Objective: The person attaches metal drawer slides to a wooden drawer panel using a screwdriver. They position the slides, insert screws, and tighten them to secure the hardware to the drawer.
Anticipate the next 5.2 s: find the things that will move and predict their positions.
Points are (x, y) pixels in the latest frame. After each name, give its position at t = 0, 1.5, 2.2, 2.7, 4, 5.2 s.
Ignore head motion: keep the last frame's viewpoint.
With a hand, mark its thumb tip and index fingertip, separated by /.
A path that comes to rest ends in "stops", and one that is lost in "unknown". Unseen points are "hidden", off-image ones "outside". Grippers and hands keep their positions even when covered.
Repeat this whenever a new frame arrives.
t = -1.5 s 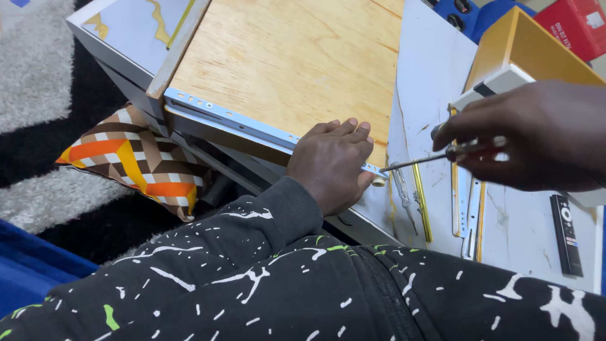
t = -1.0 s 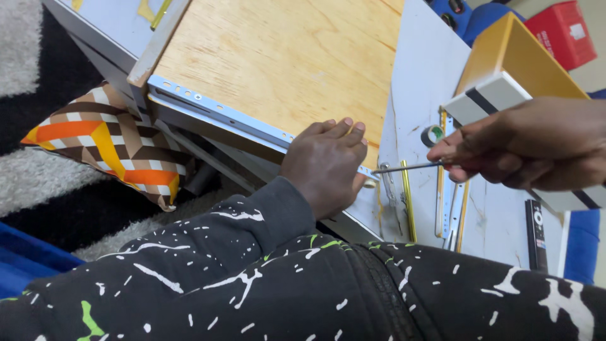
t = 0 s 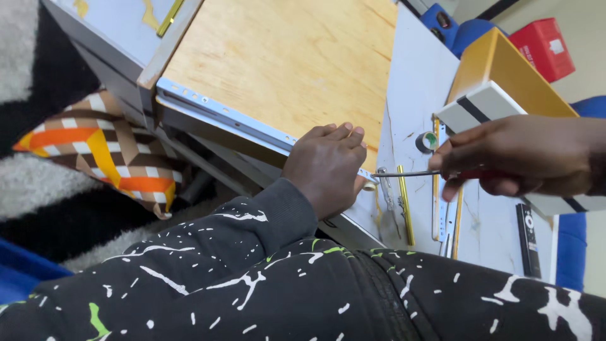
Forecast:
red-handled screwdriver: (450, 173) (469, 120) (390, 175) (395, 177) (474, 180) (463, 167)
wooden drawer with plywood bottom: (279, 66) (279, 66) (279, 66) (345, 84) (323, 49) (323, 49)
white metal drawer slide: (263, 131) (273, 136) (285, 143) (315, 156) (284, 149) (274, 143)
left hand: (365, 178)/(361, 145) (356, 184)/(361, 167) (345, 181)/(365, 155) (249, 139)/(242, 114) (349, 183)/(358, 160) (349, 181)/(354, 152)
right hand: (437, 166)/(443, 171) (475, 109)/(478, 105) (371, 184)/(378, 179) (369, 193)/(383, 177) (496, 193)/(518, 196) (477, 152)/(522, 124)

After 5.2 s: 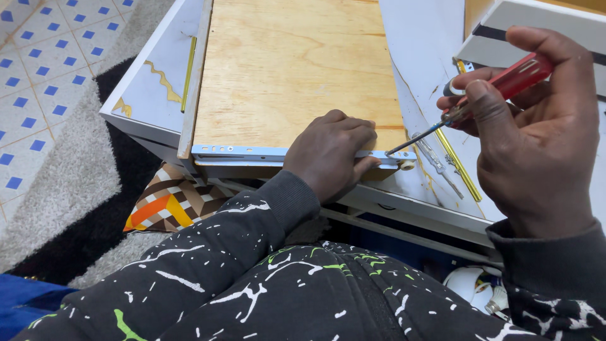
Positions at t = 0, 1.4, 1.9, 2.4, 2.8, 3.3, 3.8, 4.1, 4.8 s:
red-handled screwdriver: (469, 107) (433, 96) (437, 104) (433, 104) (442, 106) (443, 101) stops
white metal drawer slide: (289, 156) (274, 153) stops
left hand: (374, 162)/(369, 134) (444, 121)/(465, 91) (447, 132)/(449, 94) (434, 144)/(422, 107) (445, 132)/(445, 106) (444, 127)/(447, 98) (443, 130)/(449, 94) (448, 146)/(432, 107) (448, 132)/(441, 106)
right hand: (474, 87)/(511, 40) (500, 42)/(472, 55) (473, 59)/(497, 34) (462, 83)/(465, 53) (470, 88)/(459, 46) (494, 74)/(487, 55) (489, 80)/(473, 44) (458, 80)/(478, 34) (481, 79)/(493, 47)

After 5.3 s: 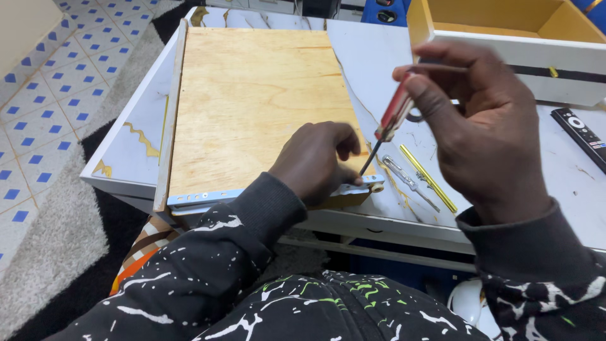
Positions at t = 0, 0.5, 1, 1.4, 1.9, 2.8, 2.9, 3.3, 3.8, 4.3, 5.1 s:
red-handled screwdriver: (389, 123) (436, 129) (404, 191) (395, 193) (397, 228) (458, 195) (456, 195) (458, 192) (399, 192) (396, 187) (409, 199)
white metal drawer slide: (237, 196) (237, 196) (237, 196) (237, 196) (237, 196) (237, 196) (237, 196) (237, 196) (264, 194) (257, 187) (270, 194)
left hand: (367, 179)/(355, 150) (354, 180)/(356, 177) (355, 179)/(351, 175) (355, 177)/(351, 170) (373, 182)/(370, 170) (320, 184)/(310, 178) (319, 183)/(311, 177) (259, 162)/(249, 140) (202, 212)/(181, 172) (201, 203)/(171, 170) (178, 159)/(189, 170)
right hand: (415, 89)/(425, 58) (498, 86)/(508, 81) (373, 188)/(378, 177) (364, 183)/(364, 175) (384, 173)/(372, 176) (430, 194)/(438, 192) (429, 194)/(438, 192) (430, 184)/(440, 184) (356, 188)/(367, 165) (351, 186)/(369, 170) (368, 148)/(373, 165)

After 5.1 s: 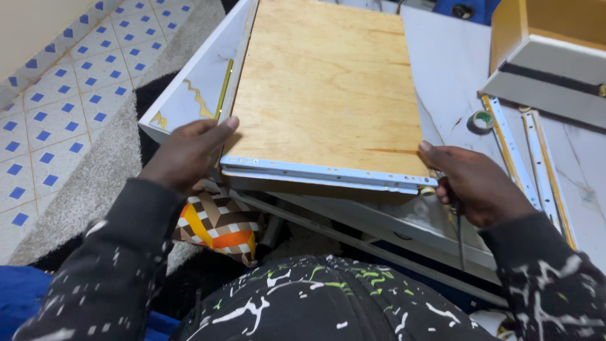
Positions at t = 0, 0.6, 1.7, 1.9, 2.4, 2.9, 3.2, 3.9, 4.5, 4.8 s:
red-handled screwdriver: (457, 213) (442, 191) (459, 211) (453, 215) (466, 135) (424, 225) (421, 260) (369, 264) (372, 261) (420, 299)
wooden drawer with plywood bottom: (324, 90) (326, 87) (332, 107) (314, 87) (269, 66) (265, 100) (281, 100) (295, 98) (301, 96) (299, 89)
white metal drawer slide: (327, 175) (328, 177) (343, 211) (306, 216) (140, 166) (106, 124) (132, 85) (192, 55) (209, 49) (199, 53)
left hand: (234, 123)/(239, 136) (242, 118)/(248, 129) (240, 82)/(253, 92) (217, 47)/(232, 61) outside outside outside/(293, 4) (339, 21)/(331, 23) (346, 33)/(337, 36) (357, 27)/outside
right hand: (425, 150)/(424, 169) (410, 126)/(400, 137) (442, 140)/(426, 139) (431, 154)/(427, 146) (531, 31)/(462, 60) (516, 165)/(414, 168) (455, 207)/(406, 204) (393, 218)/(354, 211) (391, 217)/(353, 210) (404, 231)/(390, 250)

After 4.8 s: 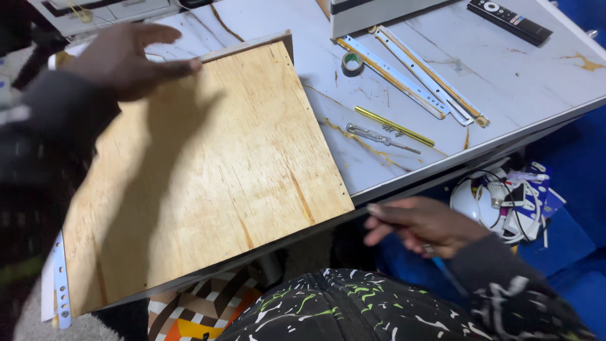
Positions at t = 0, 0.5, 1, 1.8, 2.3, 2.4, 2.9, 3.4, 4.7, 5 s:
red-handled screwdriver: (428, 250) (520, 113) (505, 103) (539, 161) (469, 199) (469, 197) (445, 191) (421, 217) (405, 216) (399, 201)
white metal drawer slide: (434, 76) (431, 73) (436, 68) (406, 43) (311, 123) (308, 125) (269, 145) (280, 148) (335, 135) (331, 123)
left hand: (196, 71)/(174, 40) (322, 171)/(312, 153) (322, 169)/(316, 154) (270, 120)/(269, 104) (177, 136)/(183, 116) (168, 146)/(174, 126) (134, 161)/(144, 151) (244, 157)/(232, 140) (333, 219)/(320, 203) (327, 221)/(316, 202)
right hand: (375, 206)/(377, 227) (481, 120)/(493, 113) (490, 113)/(492, 104) (506, 116)/(485, 115) (431, 161)/(416, 158) (428, 157)/(413, 154) (403, 181)/(389, 164) (387, 241)/(380, 214) (347, 189)/(340, 177) (340, 178)/(338, 166)

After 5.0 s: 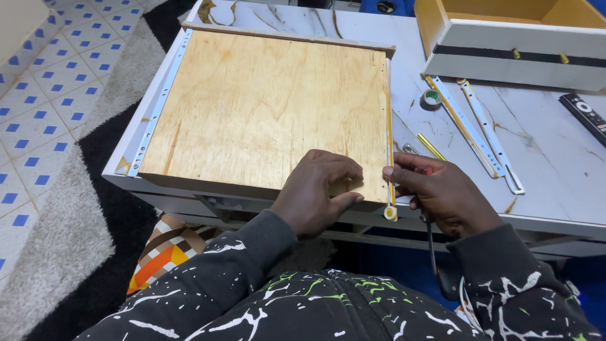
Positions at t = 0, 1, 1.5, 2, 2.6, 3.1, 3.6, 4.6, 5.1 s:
red-handled screwdriver: (427, 216) (421, 201) (435, 211) (418, 197) (408, 181) (410, 177) (405, 172) (405, 184) (420, 162)
white metal drawer slide: (390, 137) (389, 127) (406, 143) (391, 137) (385, 131) (384, 128) stops
left hand: (359, 199)/(358, 180) (376, 217)/(366, 183) (368, 207)/(365, 184) (373, 209)/(364, 185) (372, 210)/(364, 185) (381, 218)/(368, 178) (378, 211)/(369, 175) (390, 211)/(382, 172) (394, 221)/(383, 180)
right hand: (386, 172)/(385, 167) (390, 158)/(387, 152) (394, 174)/(404, 165) (379, 157)/(391, 159) (378, 154)/(390, 150) (381, 152)/(387, 137) (378, 148)/(384, 136) (387, 145)/(385, 132) (389, 146)/(389, 136)

